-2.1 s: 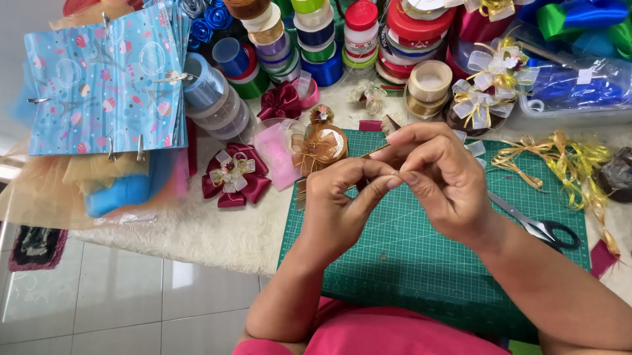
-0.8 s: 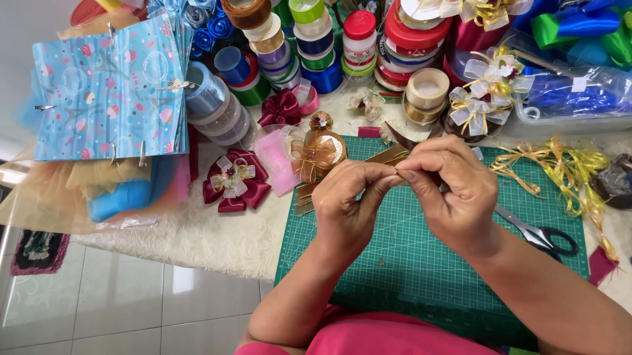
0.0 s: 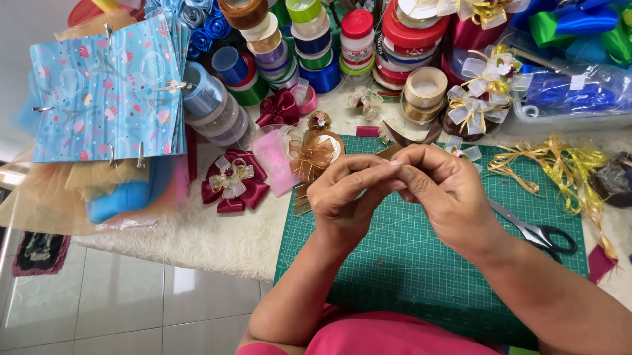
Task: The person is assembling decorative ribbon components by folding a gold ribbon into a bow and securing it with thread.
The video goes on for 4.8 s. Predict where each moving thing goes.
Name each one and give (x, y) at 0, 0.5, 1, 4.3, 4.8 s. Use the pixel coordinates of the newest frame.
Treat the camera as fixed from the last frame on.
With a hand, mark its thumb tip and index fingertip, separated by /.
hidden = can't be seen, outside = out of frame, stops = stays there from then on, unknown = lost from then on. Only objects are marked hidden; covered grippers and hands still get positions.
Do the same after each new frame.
gold organza ribbon strip: hidden hidden hidden (435, 133) (455, 119)
left hand: (397, 178)/(392, 166) (393, 177)/(398, 168) (397, 174)/(400, 166) (427, 120)/(433, 123) (435, 92)/(443, 84)
right hand: (399, 169)/(390, 174) (404, 169)/(395, 176) (407, 167)/(398, 173) (576, 68)/(563, 59) (462, 137)/(457, 135)

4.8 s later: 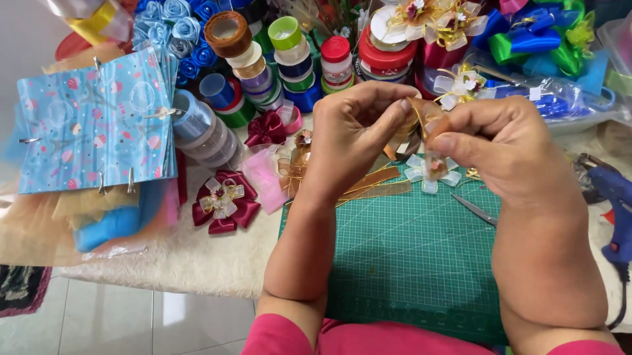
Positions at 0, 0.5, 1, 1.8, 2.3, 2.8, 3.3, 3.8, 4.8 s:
gold organza ribbon strip: (429, 126) (485, 93) (486, 93) (488, 100) (466, 87) (462, 92) (453, 89) (447, 96) (435, 101)
left hand: (409, 103)/(415, 96) (435, 139)/(425, 121) (421, 145)/(450, 136) (450, 191)/(449, 180) (440, 118)/(433, 123) (439, 112)/(423, 125) (432, 104)/(415, 108) (436, 107)/(412, 86) (427, 100)/(406, 86)
right hand: (437, 142)/(432, 141) (539, 76)/(521, 86) (540, 59)/(535, 52) (518, 58)/(512, 64) (483, 73)/(477, 76) (477, 84)/(469, 80) (470, 94)/(450, 88) (452, 94)/(452, 86) (445, 95)/(448, 95)

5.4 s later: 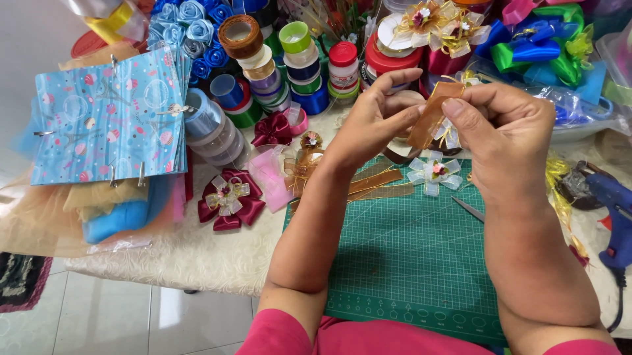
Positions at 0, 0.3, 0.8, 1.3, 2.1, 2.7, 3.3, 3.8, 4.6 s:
gold organza ribbon strip: (434, 112) (434, 110) (436, 107) (435, 108) (425, 101) (431, 101) (433, 102) (432, 102) (439, 102)
left hand: (424, 109)/(421, 74) (423, 106)/(417, 64) (420, 102)/(415, 55) (414, 92)/(414, 52) (419, 101)/(402, 50) (425, 105)/(407, 53) (427, 107)/(410, 54) (426, 105)/(406, 51) (433, 117)/(433, 86)

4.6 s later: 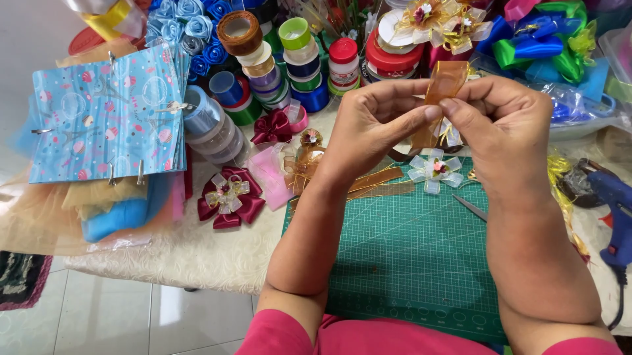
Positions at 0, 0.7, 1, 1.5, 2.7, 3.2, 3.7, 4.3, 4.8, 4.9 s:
gold organza ribbon strip: (440, 99) (392, 101) (344, 106) (348, 108) (396, 70) (405, 73) (409, 72) (355, 60) (325, 61) (320, 65)
gold organza ribbon strip: hidden (365, 177) (338, 190) (343, 183) (452, 114) (448, 76) (438, 105) (383, 125) (394, 97) (395, 93)
left hand: (435, 114)/(435, 83) (389, 89)/(391, 98) (333, 93)/(330, 109) (340, 102)/(338, 112) (389, 67)/(393, 61) (405, 74)/(408, 71) (403, 70)/(411, 68) (342, 52)/(367, 42) (312, 59)/(329, 53) (312, 65)/(333, 62)
right hand: (443, 100)/(450, 102) (382, 149)/(385, 146) (354, 189)/(356, 179) (360, 176)/(367, 171) (452, 90)/(462, 92) (457, 74)/(472, 78) (424, 107)/(438, 108) (379, 135)/(377, 128) (414, 93)/(409, 88) (420, 89)/(416, 85)

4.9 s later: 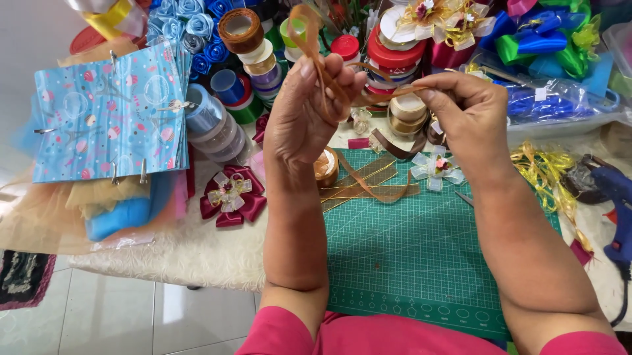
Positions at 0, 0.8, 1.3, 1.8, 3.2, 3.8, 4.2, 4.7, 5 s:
gold organza ribbon strip: (318, 65) (366, 121) (313, 73) (316, 88) (363, 125) (348, 159) (386, 150) (364, 139) (347, 136)
gold organza ribbon strip: (393, 93) (407, 116) (348, 74) (359, 121) (399, 130) (392, 147) (409, 137) (397, 123) (386, 121)
left hand: (309, 66)/(331, 63) (362, 123)/(384, 130) (308, 72)/(328, 71) (316, 90)/(336, 90) (364, 141)/(369, 140) (351, 178)/(359, 172) (388, 163)/(381, 159) (370, 151)/(368, 147) (348, 149)/(354, 146)
right hand: (418, 89)/(414, 84) (431, 124)/(426, 135) (384, 171)/(379, 169) (366, 150)/(347, 137) (378, 163)/(373, 165) (377, 170)/(364, 166) (374, 166)/(366, 160) (383, 146)/(383, 150) (384, 134)/(377, 142)

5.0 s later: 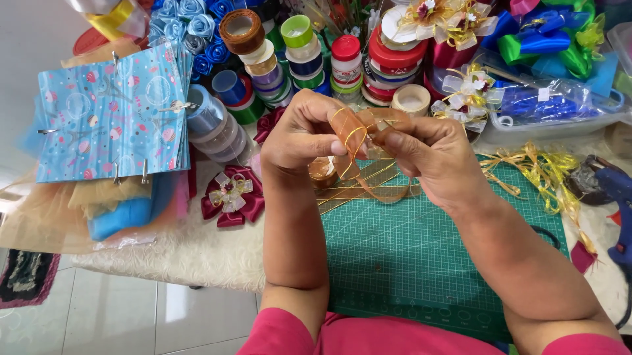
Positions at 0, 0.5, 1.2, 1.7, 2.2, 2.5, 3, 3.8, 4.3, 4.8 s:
gold organza ribbon strip: (348, 138) (301, 192) (328, 204) (341, 203) (345, 198) (345, 192) (336, 104) (410, 89) (403, 89) (404, 90)
gold organza ribbon strip: (387, 123) (358, 163) (370, 170) (372, 167) (373, 162) (373, 162) (400, 111) (420, 109) (413, 111) (408, 110)
left hand: (348, 152)/(354, 148) (300, 197)/(315, 196) (327, 207)/(327, 208) (338, 205)/(336, 207) (341, 203)/(338, 203) (342, 199)/(340, 199) (339, 110)/(332, 120) (409, 96)/(409, 97) (402, 93)/(401, 92) (399, 95)/(401, 99)
right hand: (385, 136)/(378, 143) (382, 161)/(371, 167) (397, 165)/(382, 176) (398, 159)/(385, 174) (394, 158)/(389, 172) (392, 158)/(391, 173) (424, 113)/(411, 118) (430, 95)/(419, 103) (422, 98)/(416, 112) (422, 105)/(419, 109)

